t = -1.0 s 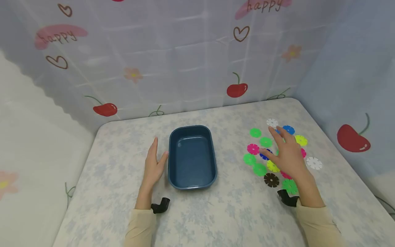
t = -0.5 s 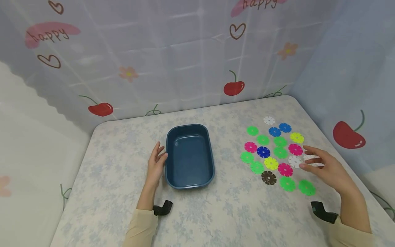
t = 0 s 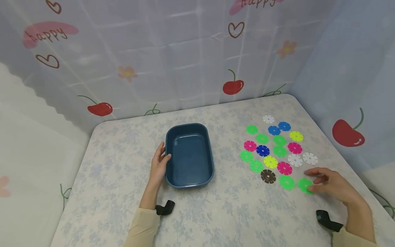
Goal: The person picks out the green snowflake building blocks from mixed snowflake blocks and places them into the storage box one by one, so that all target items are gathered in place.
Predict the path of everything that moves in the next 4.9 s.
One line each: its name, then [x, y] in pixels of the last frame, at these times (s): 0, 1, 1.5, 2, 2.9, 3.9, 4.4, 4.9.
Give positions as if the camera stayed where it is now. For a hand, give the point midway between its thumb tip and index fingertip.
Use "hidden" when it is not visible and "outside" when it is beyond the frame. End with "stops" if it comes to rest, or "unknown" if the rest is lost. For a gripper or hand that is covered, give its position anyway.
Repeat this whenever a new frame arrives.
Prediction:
green snowflake block: [306, 186] [308, 180] [305, 173] [294, 155] [208, 123] [186, 130] [183, 135] [181, 141]
right hand: [308, 180] [308, 176] [308, 170] [297, 152] [213, 120] [190, 127] [188, 132] [186, 138]

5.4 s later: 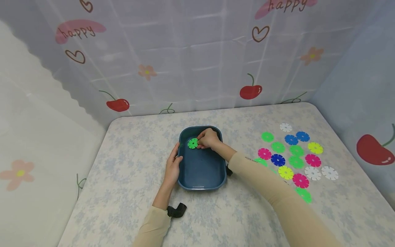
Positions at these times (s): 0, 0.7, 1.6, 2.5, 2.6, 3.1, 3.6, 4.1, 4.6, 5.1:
green snowflake block: [304, 196] [304, 196] [304, 196] [304, 196] [304, 196] [304, 196] [304, 196] [303, 196] [303, 195] [303, 172]
right hand: [198, 141] [199, 140] [236, 136] [308, 182] [309, 185] [305, 194] [304, 196] [305, 197] [305, 194] [307, 170]

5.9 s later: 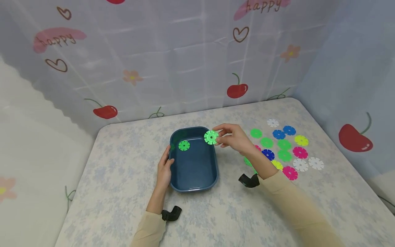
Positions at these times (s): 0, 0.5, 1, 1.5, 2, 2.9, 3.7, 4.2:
green snowflake block: [211, 137] [189, 146] [187, 151] [186, 155] stops
right hand: [216, 135] [194, 143] [191, 148] [189, 152] [190, 153] [191, 152] [190, 152] [205, 143]

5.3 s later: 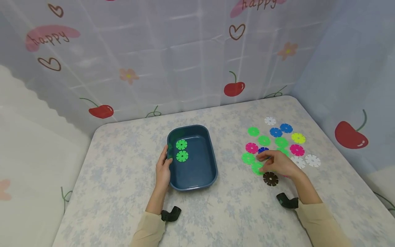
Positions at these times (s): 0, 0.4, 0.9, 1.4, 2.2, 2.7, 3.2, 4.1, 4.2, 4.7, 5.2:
green snowflake block: [259, 168] [259, 168] [258, 168] [259, 167] [252, 156] [209, 150] [187, 160] [186, 167] stops
right hand: [259, 164] [259, 167] [259, 168] [260, 167] [256, 151] [213, 145] [191, 155] [188, 163] stops

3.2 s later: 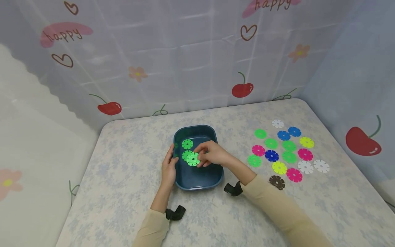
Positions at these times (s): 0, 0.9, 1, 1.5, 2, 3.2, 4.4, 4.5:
green snowflake block: [193, 159] [191, 166] stops
right hand: [197, 155] [194, 163] [194, 163] [194, 165] [194, 165] [254, 146] [256, 161] [257, 161]

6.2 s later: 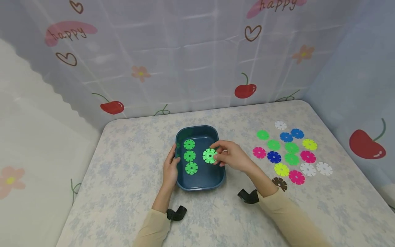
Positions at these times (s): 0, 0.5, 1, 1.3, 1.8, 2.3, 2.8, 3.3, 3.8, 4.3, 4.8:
green snowflake block: [210, 156] [194, 171] [194, 181] stops
right hand: [214, 153] [196, 169] [196, 178] [196, 179] [197, 179] [196, 178] [194, 176] [224, 148] [263, 123] [267, 127] [264, 134]

